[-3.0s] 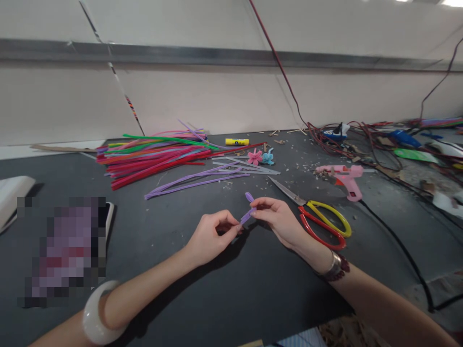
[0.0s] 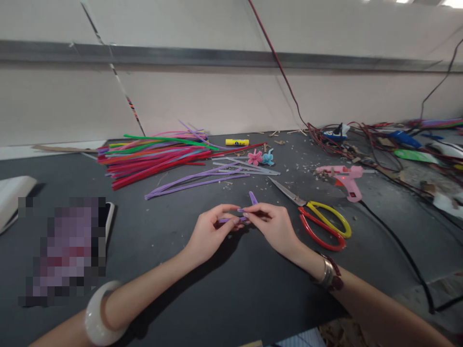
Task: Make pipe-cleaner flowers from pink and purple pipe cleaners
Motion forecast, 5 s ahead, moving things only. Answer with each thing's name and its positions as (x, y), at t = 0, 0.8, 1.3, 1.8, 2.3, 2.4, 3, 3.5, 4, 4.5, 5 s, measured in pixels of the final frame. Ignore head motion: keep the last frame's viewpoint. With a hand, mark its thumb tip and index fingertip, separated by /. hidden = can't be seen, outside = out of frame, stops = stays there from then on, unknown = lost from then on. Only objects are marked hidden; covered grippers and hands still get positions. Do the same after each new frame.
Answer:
short folded purple pipe cleaner: (238, 218) (241, 222) (241, 222) (241, 220) (242, 218) (242, 218) (240, 217) (238, 218) (236, 224) (242, 220) (240, 230)
left hand: (239, 219)/(240, 211) (239, 219)/(241, 219) (241, 221)/(242, 222) (239, 219)/(242, 217) (239, 218)/(243, 214) (239, 218)/(243, 214) (239, 222)/(242, 221) (238, 218)/(238, 218) (241, 219)/(239, 224) (242, 224)/(248, 226) (243, 224)/(243, 236)
right hand: (247, 214)/(243, 212) (246, 226)/(236, 218) (247, 225)/(240, 223) (248, 222)/(243, 219) (250, 220)/(246, 219) (251, 220)/(246, 219) (247, 213)/(246, 216) (242, 222)/(243, 226) (241, 228)/(240, 231) (242, 223)/(244, 227) (246, 225)/(244, 227)

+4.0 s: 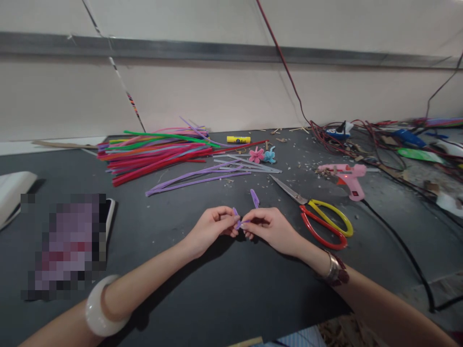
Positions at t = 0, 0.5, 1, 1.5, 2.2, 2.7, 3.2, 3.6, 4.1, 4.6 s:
short folded purple pipe cleaner: (237, 222) (243, 217) (241, 228) (241, 222) (245, 218) (244, 218) (243, 222) (243, 231) (243, 224) (242, 221)
left hand: (243, 217)/(240, 221) (244, 222)/(250, 223) (244, 222)/(244, 234) (243, 227)/(247, 219) (242, 221)/(245, 225) (248, 229)/(250, 226) (245, 224)/(244, 224) (247, 225)/(246, 229) (243, 216)/(244, 222) (242, 215)/(241, 216)
right hand: (242, 226)/(241, 229) (243, 221)/(245, 224) (247, 222)/(245, 225) (247, 216)/(248, 221) (247, 221)/(249, 220) (245, 221)/(246, 220) (244, 222)/(246, 223) (246, 228)/(247, 227) (247, 220)/(246, 219) (248, 229)/(239, 225)

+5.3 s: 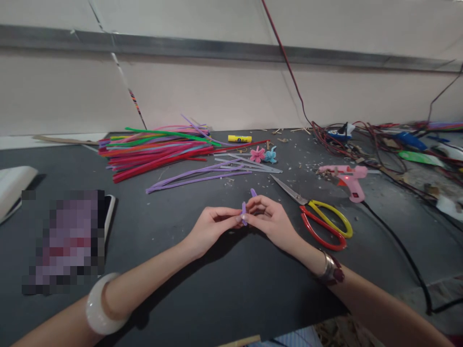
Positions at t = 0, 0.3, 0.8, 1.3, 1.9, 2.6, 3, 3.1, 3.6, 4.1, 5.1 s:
left hand: (244, 219)/(246, 214) (246, 224)/(248, 216) (246, 224)/(248, 221) (244, 223)/(244, 218) (240, 212)/(239, 213) (239, 214)/(241, 204) (235, 210)/(237, 204) (235, 209)/(235, 201) (242, 220)/(248, 210) (246, 229)/(242, 246) (235, 224)/(241, 225)
right hand: (244, 217)/(246, 211) (245, 216)/(241, 207) (251, 213)/(247, 213) (250, 217)/(245, 220) (246, 230)/(243, 236) (245, 220)/(241, 224) (249, 217)/(246, 222) (249, 216)/(245, 221) (256, 211)/(251, 215) (258, 208)/(254, 211) (250, 222)/(245, 230)

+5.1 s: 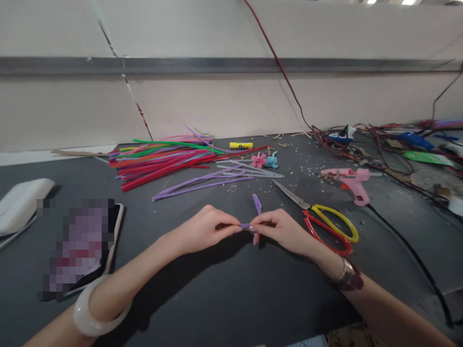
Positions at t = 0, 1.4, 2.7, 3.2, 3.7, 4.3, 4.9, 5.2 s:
short folded purple pipe cleaner: (246, 227) (268, 194) (336, 192) stops
long purple pipe cleaner: (205, 186) (207, 186) (191, 215) (205, 252) (235, 285) (219, 280) (208, 280) (198, 279)
left hand: (237, 229)/(243, 231) (214, 204)/(220, 204) (223, 209)/(229, 214) (249, 219)/(253, 222) (253, 225)/(259, 229) (250, 229)/(252, 239) (249, 230)/(254, 241) (251, 230)/(258, 245)
right hand: (252, 227)/(247, 236) (273, 199)/(276, 209) (257, 206)/(256, 209) (255, 212)/(252, 211) (255, 209)/(255, 206) (251, 221)/(243, 214) (254, 221)/(248, 221) (253, 225)/(247, 222)

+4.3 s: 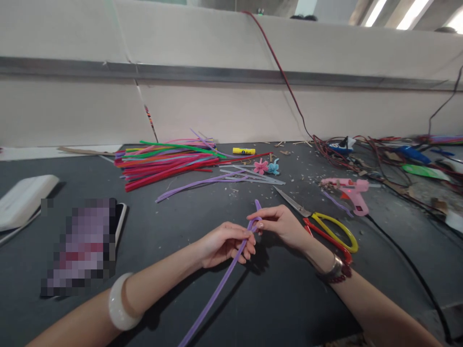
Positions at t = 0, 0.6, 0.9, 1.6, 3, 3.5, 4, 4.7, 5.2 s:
long purple pipe cleaner: (221, 284) (210, 284) (201, 282) (201, 280) (205, 272) (213, 282) (219, 286) (201, 276) (199, 275)
left hand: (252, 235)/(254, 244) (251, 235)/(257, 246) (254, 235)/(260, 251) (254, 235)/(262, 258) (248, 218)/(251, 222) (247, 219)/(250, 224) (250, 224)/(252, 227) (252, 229)/(255, 230) (254, 231)/(256, 232)
right hand: (254, 226)/(246, 219) (257, 226)/(251, 226) (255, 230)/(250, 227) (258, 234)/(253, 234) (256, 213)/(250, 215) (252, 219)/(249, 215) (254, 218)/(256, 219) (251, 222)/(250, 225) (254, 222)/(253, 225)

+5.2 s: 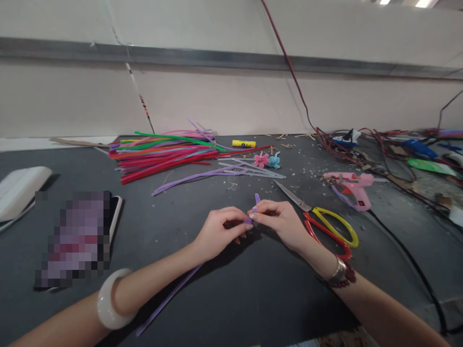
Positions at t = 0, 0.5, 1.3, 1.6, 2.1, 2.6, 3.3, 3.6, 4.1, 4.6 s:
long purple pipe cleaner: (195, 270) (192, 270) (199, 278) (195, 275) (195, 268) (198, 267) (197, 272) (199, 277) (203, 287) (196, 283)
left hand: (253, 226)/(254, 227) (247, 220)/(251, 227) (255, 232)/(256, 234) (253, 232)/(256, 237) (252, 230)/(253, 235) (252, 229)/(253, 234) (250, 219)/(250, 222) (249, 217)/(250, 218) (252, 222)/(251, 223) (252, 224)/(251, 223)
right hand: (252, 216)/(251, 220) (254, 219)/(253, 220) (257, 217)/(258, 227) (257, 219)/(255, 226) (259, 217)/(254, 221) (257, 213)/(252, 217) (252, 209)/(248, 211) (250, 215)/(250, 221) stops

